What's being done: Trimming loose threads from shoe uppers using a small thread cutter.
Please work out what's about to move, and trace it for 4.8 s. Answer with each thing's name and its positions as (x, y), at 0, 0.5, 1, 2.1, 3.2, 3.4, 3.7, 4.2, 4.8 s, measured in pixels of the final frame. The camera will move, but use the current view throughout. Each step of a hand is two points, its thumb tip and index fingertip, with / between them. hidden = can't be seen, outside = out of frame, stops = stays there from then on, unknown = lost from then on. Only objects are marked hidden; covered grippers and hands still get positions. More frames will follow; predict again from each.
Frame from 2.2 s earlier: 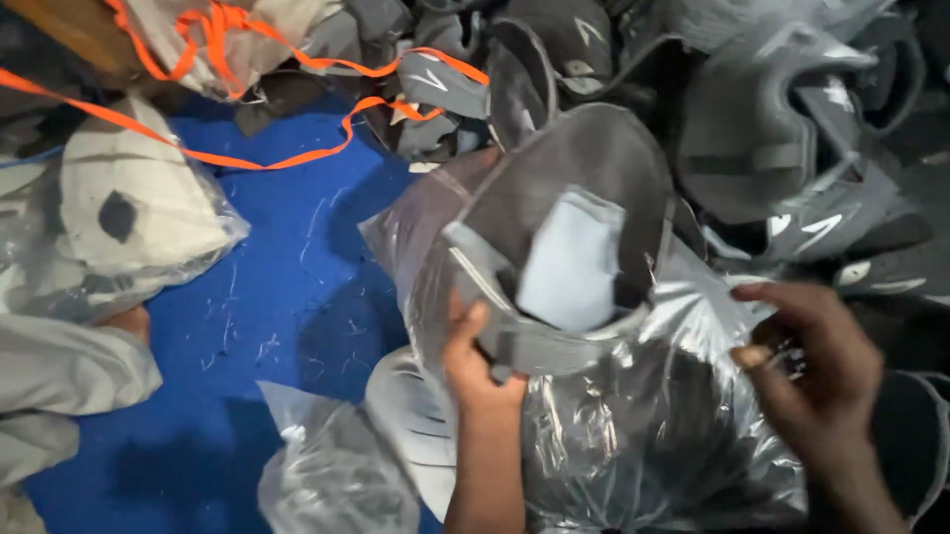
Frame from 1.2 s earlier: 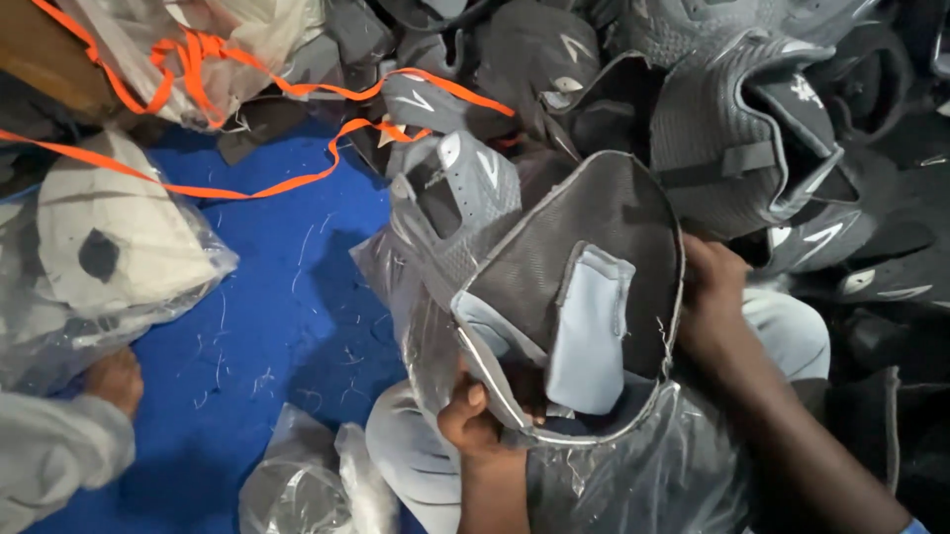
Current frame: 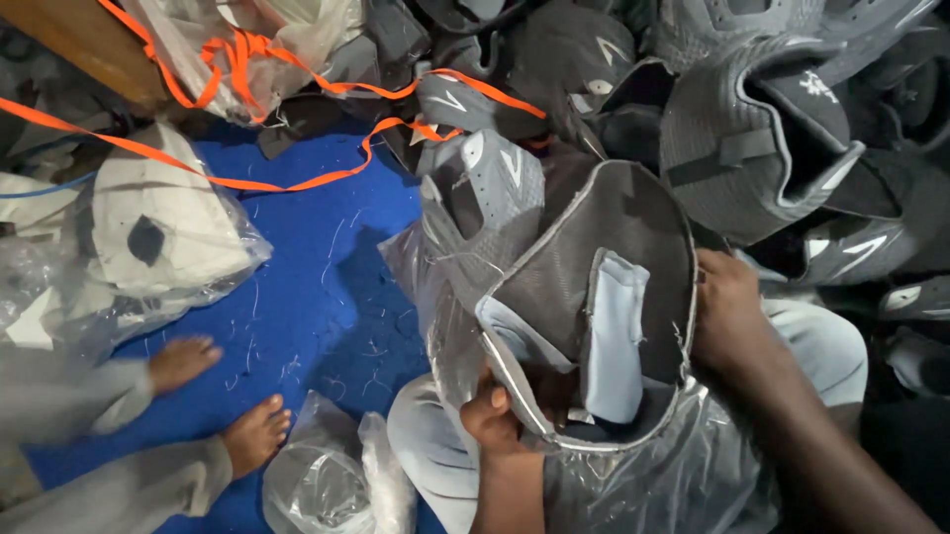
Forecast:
grey knit shoe upper: (594, 309) (607, 306) (620, 344) (603, 438) (662, 339) (663, 336) (542, 340) (464, 323) (475, 325)
grey knit shoe upper: (479, 208) (479, 208) (479, 208) (546, 242) (466, 222) stops
left hand: (496, 396)/(514, 362) (522, 403)/(538, 341) (541, 476)/(565, 402) (550, 452)/(610, 409) (556, 346)/(572, 303) (537, 333)/(553, 294) (448, 373)/(404, 292) (540, 348)/(503, 313) (520, 321)/(521, 320)
right hand: (672, 299)/(668, 272) (694, 268)/(694, 240) (654, 285)/(658, 248) (617, 338)/(600, 310) (758, 262)/(749, 253) (761, 261)/(757, 251) (669, 300)/(668, 284) (640, 345)/(640, 288) (565, 355)/(557, 322)

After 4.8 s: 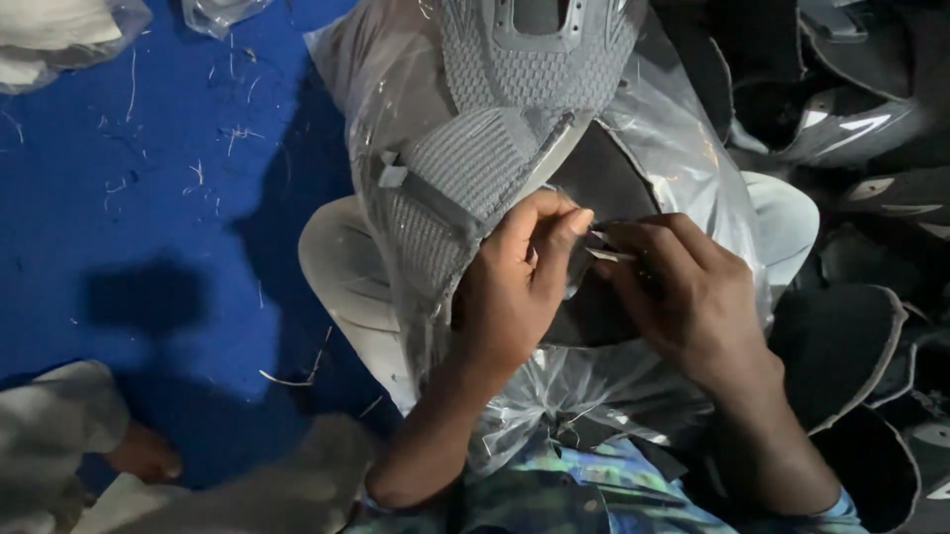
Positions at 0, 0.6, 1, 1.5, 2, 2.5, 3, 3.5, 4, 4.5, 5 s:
grey knit shoe upper: (512, 208) (510, 202) (514, 210) (517, 213) (520, 218) (541, 222) (697, 96) (706, 75) (706, 102) (757, 122) outside
small black thread cutter: (609, 246) (608, 249) (607, 250) (581, 283) (593, 279) (604, 275) (657, 194) (672, 116) (648, 150) (624, 184) outside
left hand: (582, 219)/(575, 215) (605, 239)/(589, 236) (571, 316)/(548, 292) (570, 301)/(564, 293) (579, 355)/(579, 352) (205, 281)/(138, 248) (595, 123)/(586, 52) (608, 125)/(612, 77) (606, 188)/(629, 162) (673, 108)/outside (467, 48)/outside
right hand: (610, 271)/(617, 229) (615, 279)/(626, 245) (609, 275)/(609, 238) (599, 299)/(583, 266) (597, 295)/(585, 274) (607, 297)/(614, 266) (638, 208)/(658, 169) (656, 128)/(676, 99) (613, 196)/(619, 150) (609, 212)/(626, 179) outside

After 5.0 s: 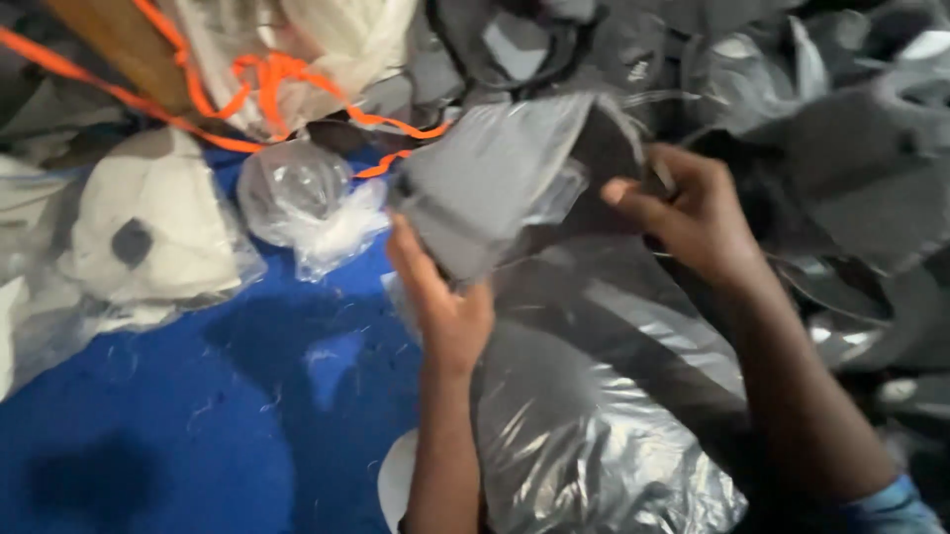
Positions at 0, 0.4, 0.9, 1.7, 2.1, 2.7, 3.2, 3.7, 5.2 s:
grey knit shoe upper: (512, 185) (580, 230) (539, 259) (550, 271) (554, 271) (555, 272) (560, 263) (571, 264) (570, 318)
small black thread cutter: (653, 178) (661, 197) (653, 237) (649, 237) (666, 230) (580, 258) (616, 237) (596, 253) (589, 271)
left hand: (475, 268)/(394, 209) (568, 333)/(527, 273) (579, 369)/(572, 329) (513, 215)/(524, 191) (539, 247)/(558, 211) (551, 231)/(549, 224) (558, 228)/(555, 222) (564, 232)/(565, 223) (540, 270)/(536, 267)
right hand: (617, 203)/(625, 180) (623, 191)/(629, 154) (616, 268)/(598, 231) (634, 251)/(618, 212) (623, 264)/(612, 210) (606, 265)/(584, 238) (607, 260)/(589, 232) (592, 267)/(586, 251) (581, 292)/(564, 270)

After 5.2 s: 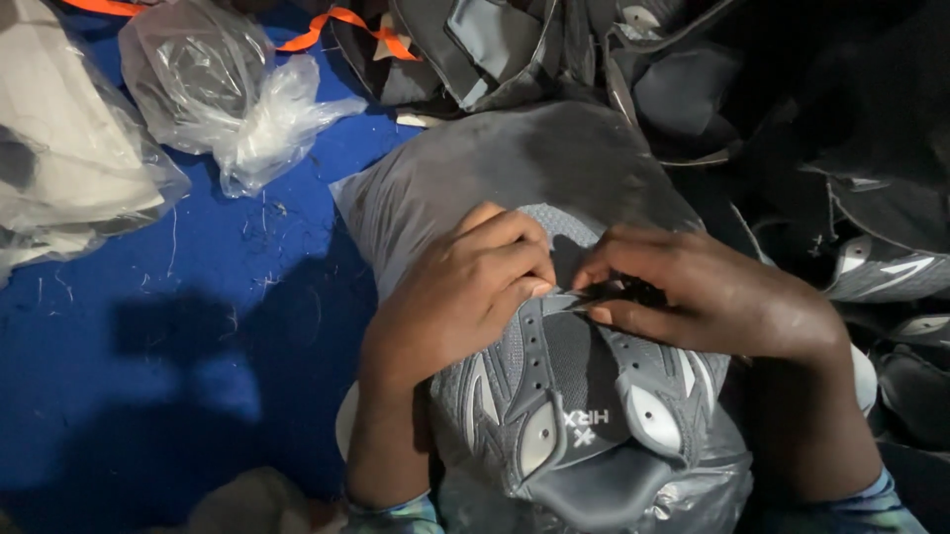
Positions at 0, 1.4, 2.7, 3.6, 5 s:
grey knit shoe upper: (576, 371) (578, 385) (577, 370) (612, 381) (525, 190)
small black thread cutter: (612, 295) (611, 293) (610, 302) (651, 231) (749, 204)
left hand: (543, 291)/(537, 283) (536, 292)/(539, 283) (559, 287)/(565, 282) (518, 219)/(513, 199) (405, 195)/(376, 123)
right hand: (596, 328)/(576, 284) (603, 333)/(582, 282) (580, 335)/(577, 293) (614, 281)/(612, 183) (697, 196)/(703, 182)

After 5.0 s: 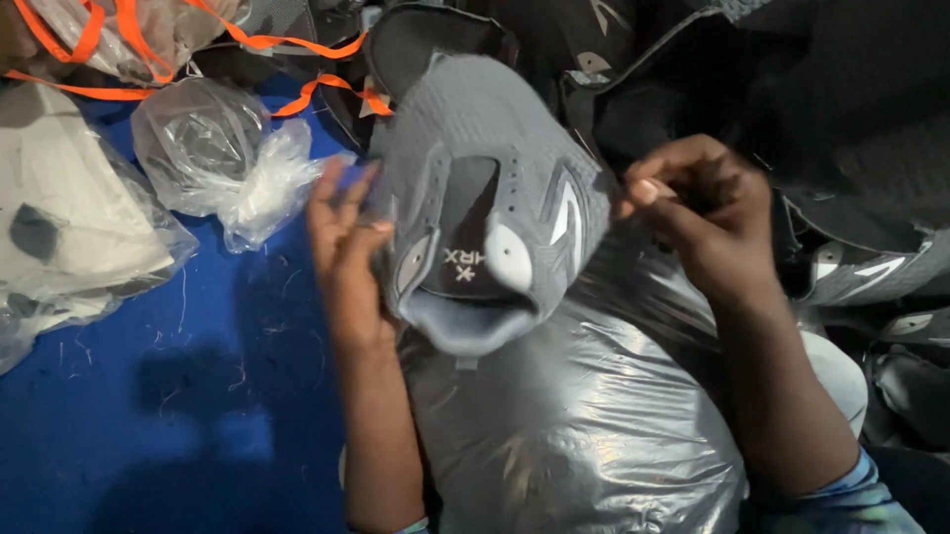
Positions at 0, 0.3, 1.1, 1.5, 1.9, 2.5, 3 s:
grey knit shoe upper: (482, 208) (453, 231) (436, 221) (439, 213) (436, 217) (442, 217) (480, 225)
small black thread cutter: (686, 193) (645, 267) (600, 253) (586, 267) (581, 280) (586, 284) (570, 297)
left hand: (376, 226)/(345, 167) (559, 324)/(548, 258) (526, 272)/(526, 265) (527, 270)/(528, 259) (531, 276)/(531, 268) (538, 291)/(535, 286) (531, 313)/(524, 301)
right hand: (638, 192)/(642, 179) (603, 278)/(595, 257) (580, 280)/(580, 213) (558, 292)/(559, 252) (549, 297)/(548, 261) (543, 311)/(551, 279) (558, 320)/(544, 279)

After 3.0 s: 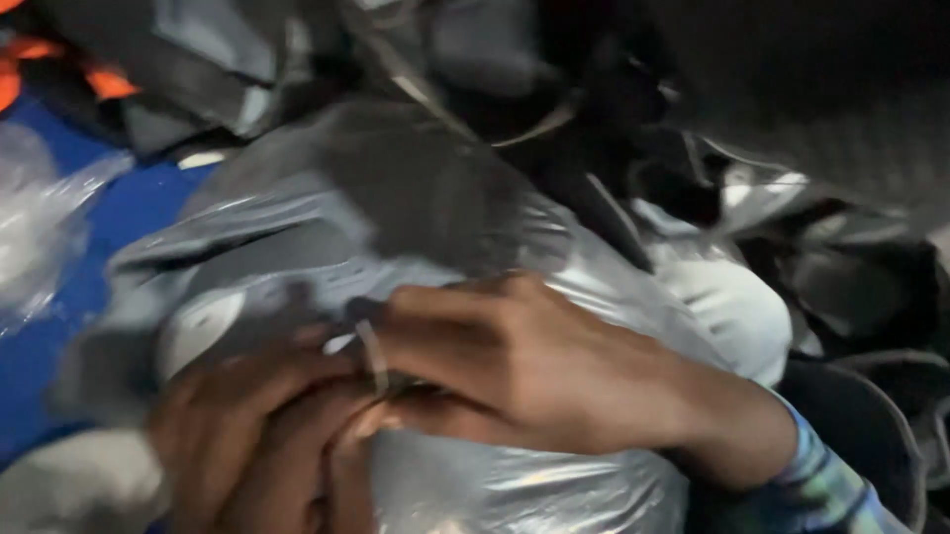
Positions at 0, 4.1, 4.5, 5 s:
grey knit shoe upper: (252, 297) (454, 328) (449, 330) (449, 309)
small black thread cutter: (404, 386) (570, 117) (566, 109) (572, 77)
left hand: (369, 400)/(354, 387) outside (227, 429)/(241, 410) (271, 461)/(268, 430)
right hand: (390, 431)/(359, 369) (546, 178)/(510, 153) (543, 177)/(507, 158) (550, 153)/(498, 127)

